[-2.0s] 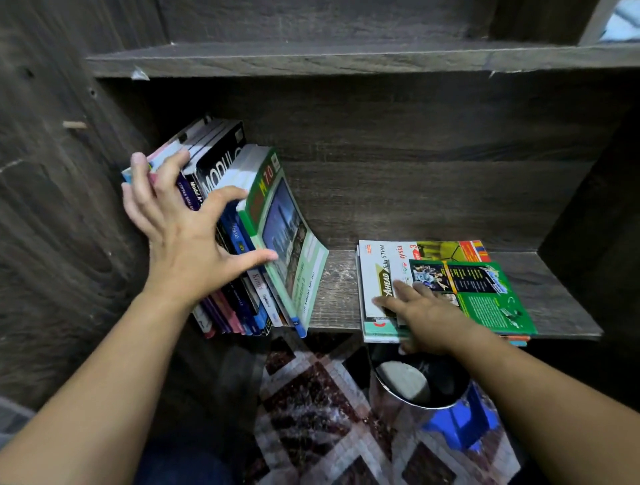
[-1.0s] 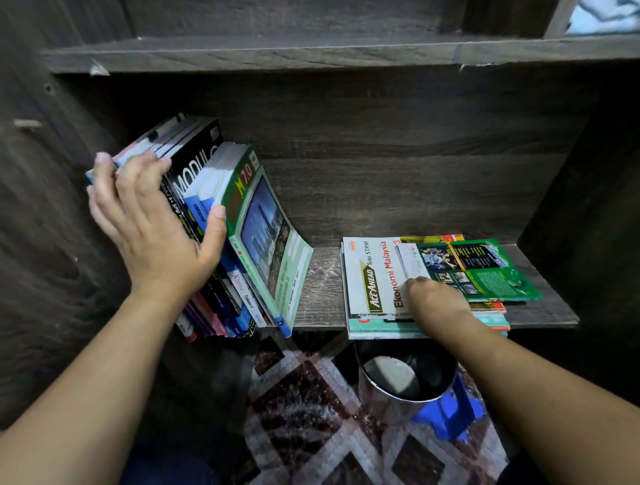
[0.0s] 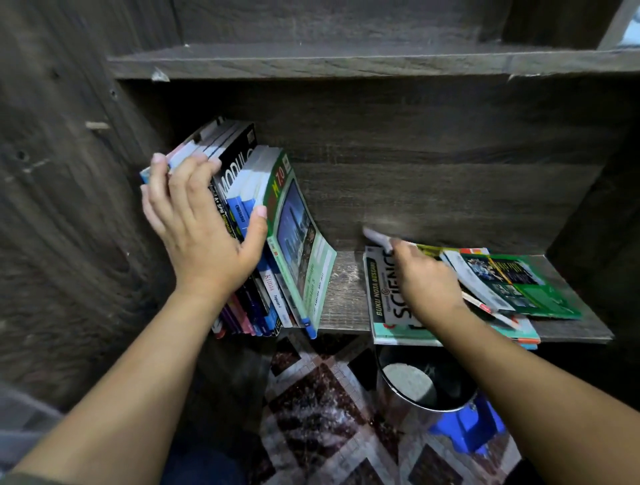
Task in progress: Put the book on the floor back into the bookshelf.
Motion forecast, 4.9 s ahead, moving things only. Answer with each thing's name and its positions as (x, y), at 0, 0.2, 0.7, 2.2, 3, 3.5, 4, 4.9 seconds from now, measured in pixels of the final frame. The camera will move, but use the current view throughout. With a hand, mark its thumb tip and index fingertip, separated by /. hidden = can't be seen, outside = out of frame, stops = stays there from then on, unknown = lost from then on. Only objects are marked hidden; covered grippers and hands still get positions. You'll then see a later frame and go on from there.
white Ace Ahead economics book: (432, 262) (365, 197) (302, 233) (286, 250) stops
white Science workbook: (402, 295) (402, 295) (402, 295) (305, 215) (311, 237) stops
turquoise books with flag cover: (425, 335) (425, 335) (425, 335) (425, 335) (430, 286) (355, 205) (297, 212) (308, 232)
left hand: (255, 201)/(208, 165) (257, 203)/(214, 166) (244, 202)/(211, 166) (236, 197)/(210, 163) (247, 196)/(211, 166) (229, 191)/(213, 164) (229, 192)/(211, 164) (304, 210)/(223, 169)
right hand: (404, 266)/(393, 238) (376, 205)/(377, 178) (303, 240)/(290, 232) (294, 262)/(285, 223) (397, 326)/(387, 288) (371, 236)/(374, 203) (284, 239)/(295, 206) (289, 333)/(307, 268)

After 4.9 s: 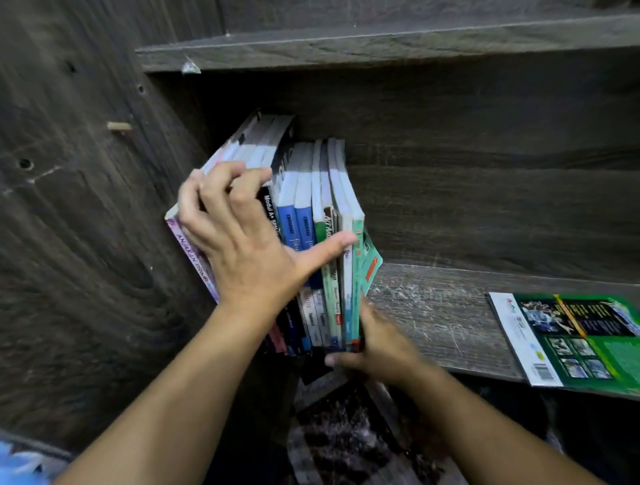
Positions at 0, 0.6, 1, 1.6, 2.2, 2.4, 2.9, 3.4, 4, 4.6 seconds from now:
white Ace Ahead economics book: (332, 235) (332, 235) (332, 235) (332, 235) (348, 328) (355, 328) (383, 315) (377, 314) (322, 276) (322, 276)
turquoise books with flag cover: (353, 250) (351, 268) (351, 268) (351, 268) (370, 321) (373, 327) (396, 317) (389, 317) (346, 253) (356, 265)
green book with tower cover: (324, 245) (324, 245) (324, 245) (305, 270) (286, 443) outside (291, 355) (323, 334) (259, 268) (259, 268)
pair of blue and white textbooks: (302, 245) (302, 245) (302, 245) (302, 245) (327, 289) (332, 286) (355, 264) (355, 268) (308, 276) (308, 276)
left hand: (351, 225)/(259, 175) (327, 244)/(240, 167) (311, 240)/(298, 220) (301, 295)/(276, 196) (239, 363)/(253, 249) (248, 371)/(267, 259) (231, 213)/(264, 146) (309, 218)/(304, 182) (304, 238)/(274, 190) (328, 236)/(322, 238)
right hand: (324, 358)/(347, 282) (357, 359)/(356, 277) (363, 320)/(353, 262) (362, 242)/(348, 176) (329, 221)/(315, 196) (314, 226)/(340, 199) (365, 220)/(388, 193) (361, 232)/(372, 202) (366, 333)/(350, 266) (405, 333)/(372, 294)

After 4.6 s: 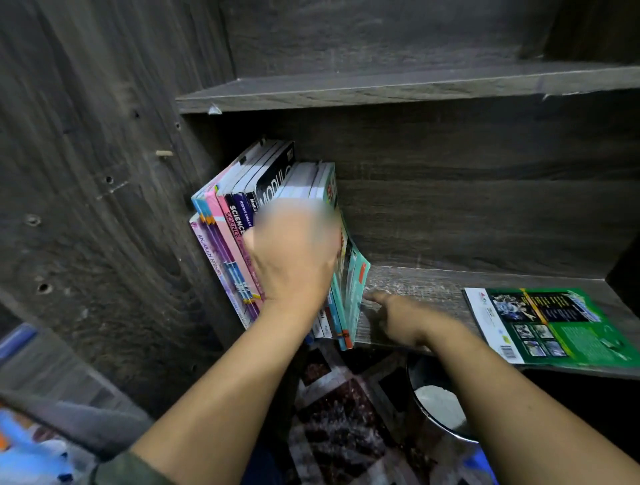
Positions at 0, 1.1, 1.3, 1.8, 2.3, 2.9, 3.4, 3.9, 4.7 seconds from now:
white Ace Ahead economics book: (330, 318) hidden hidden (358, 302) (380, 312) (354, 257) (342, 320) stops
white Science workbook: hidden (336, 320) (336, 320) hidden hidden (361, 257) (346, 245) stops
turquoise books with flag cover: (343, 262) (307, 349) (290, 368) (278, 364) (301, 282) (302, 247) (295, 265) stops
pair of blue and white textbooks: (320, 322) (320, 322) (293, 230) (332, 252) (354, 255) (338, 266) (308, 260) stops
left hand: (318, 235)/(312, 236) (274, 333)/(294, 246) (267, 355)/(298, 274) (241, 383)/(264, 307) (275, 233)/(291, 167) (299, 238)/(268, 197) (254, 223)/(198, 191) (266, 223)/(213, 184) (272, 240)/(202, 207)
right hand: (387, 321)/(359, 289) (295, 214)/(273, 202) (288, 209)/(274, 207) (332, 229)/(342, 197) (370, 239)/(371, 193) (343, 284)/(392, 214) (309, 351)/(355, 277) (303, 340)/(344, 267) (307, 339)/(349, 274)

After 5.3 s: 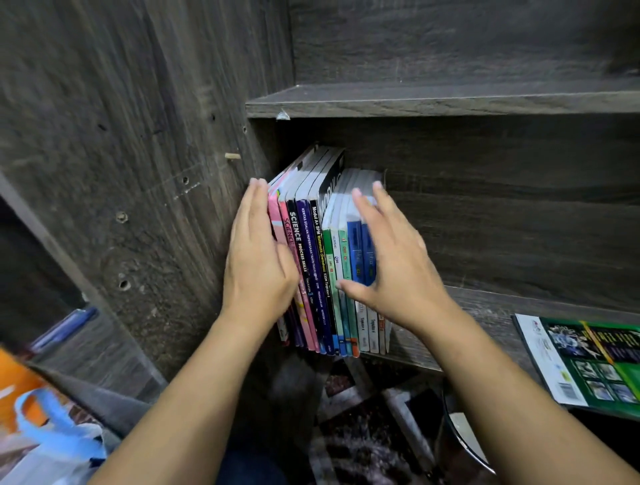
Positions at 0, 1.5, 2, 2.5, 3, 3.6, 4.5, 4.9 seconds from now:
white Ace Ahead economics book: (381, 330) (381, 330) (381, 330) (381, 330) (403, 330) (422, 337) (380, 272) (380, 272)
turquoise books with flag cover: (344, 275) (344, 275) (344, 275) (344, 275) (384, 321) (402, 327) (348, 286) (348, 286)
green book with tower cover: (332, 275) (332, 275) (332, 275) (332, 275) (375, 264) (395, 271) (333, 277) (333, 277)
pair of blue and white textbooks: (362, 265) (362, 265) (362, 265) (362, 265) (405, 333) (421, 338) (365, 281) (365, 281)
bunch of purple workbooks: hidden (267, 232) (268, 220) (279, 364) (326, 376) (345, 261) (321, 269) (321, 269)
pink and white workbook: (259, 285) (259, 285) (259, 285) (259, 285) (259, 285) (259, 285) (259, 285) (263, 206)
left hand: (271, 233)/(256, 181) (265, 243)/(252, 235) (272, 246)/(238, 190) (268, 332)/(248, 217) (295, 294)/(323, 193) (324, 219)/(331, 167) (291, 235)/(244, 200) (283, 229)/(219, 176)
right hand: (335, 286)/(355, 190) (328, 288)/(334, 211) (319, 265)/(325, 202) (320, 241)/(339, 214) (377, 254)/(390, 219) (399, 264)/(416, 231) (371, 326)/(388, 289) (364, 316)/(384, 275)

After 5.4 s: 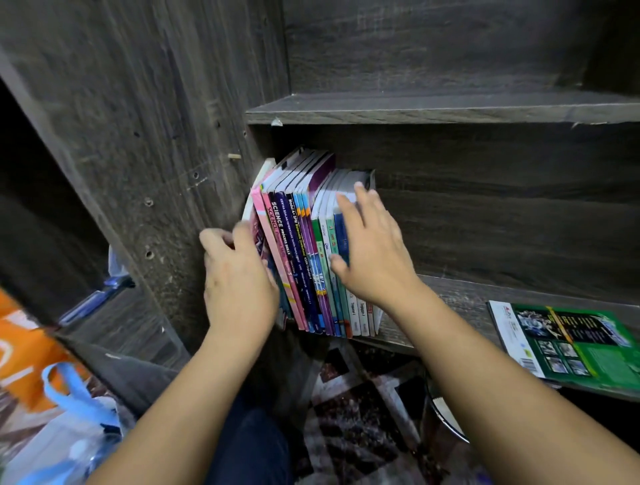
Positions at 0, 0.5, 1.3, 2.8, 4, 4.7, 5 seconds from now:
white Ace Ahead economics book: (371, 318) (371, 318) (399, 311) (368, 263) (366, 258) (364, 254) (362, 288)
white Science workbook: (378, 315) (378, 315) (378, 315) (378, 315) (378, 243) (374, 241) (365, 282)
turquoise books with flag cover: (338, 280) (338, 280) (370, 303) (330, 261) stops
green book with tower cover: (324, 262) (324, 262) (359, 250) (321, 248) stops
pair of blue and white textbooks: (354, 300) (354, 300) (387, 308) (353, 270) (349, 265) (347, 264) (355, 255)
pink and white workbook: (257, 230) (272, 330) (324, 327) (313, 256) stops
left hand: (260, 265)/(243, 228) (261, 276)/(249, 217) (291, 242)/(307, 194) (327, 227)/(278, 194) (342, 232)/(255, 218) (318, 221)/(267, 218) (306, 221)/(283, 216)
right hand: (331, 252)/(343, 190) (313, 236)/(316, 196) (375, 244)/(373, 218) (327, 334)/(379, 280) (328, 318)/(356, 274) (344, 312)/(359, 246) (335, 259)/(352, 183)

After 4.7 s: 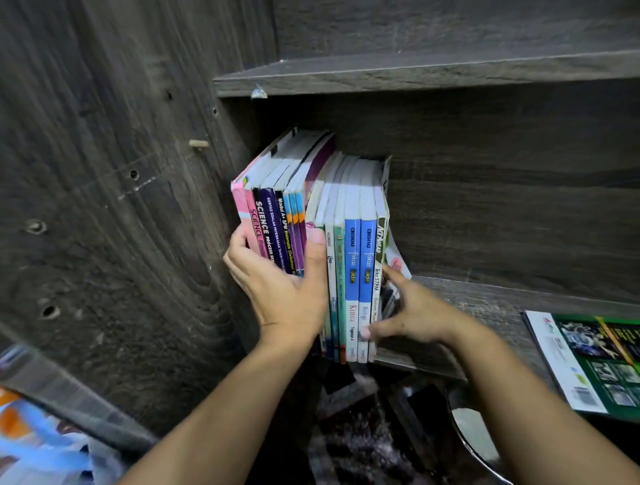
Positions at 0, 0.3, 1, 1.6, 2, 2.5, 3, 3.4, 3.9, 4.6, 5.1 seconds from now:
white Ace Ahead economics book: (379, 265) (384, 320) (363, 282) stops
white Science workbook: (392, 250) (395, 327) (446, 300) stops
pair of blue and white textbooks: (359, 280) (373, 275) (363, 291) (363, 291) (363, 291) (363, 291) (363, 291) (363, 291) (363, 291) (363, 291) hidden
dark teal Pendidikan Islam book: (246, 211) (250, 211) (242, 243) (234, 274) (292, 439) (342, 458) (421, 253) (396, 250) (385, 255) (399, 242) (341, 391)
left hand: (322, 231)/(254, 225) (305, 232)/(273, 223) (249, 234)/(249, 229) (225, 293)/(195, 198) (257, 351)/(277, 267) (333, 344)/(371, 245) (409, 231)/(416, 152) (351, 216)/(342, 200) (358, 251)/(339, 214) (405, 286)/(382, 213) (317, 351)/(331, 223)
right hand: (357, 341)/(371, 252) (345, 280)/(366, 177) (337, 273)/(360, 193) (329, 273)/(345, 191) (354, 286)/(386, 182) (434, 274)/(409, 225) (391, 348)/(407, 270) (371, 311)/(383, 251) (340, 340)/(384, 271) (430, 292)/(419, 239) (369, 230)/(341, 187)

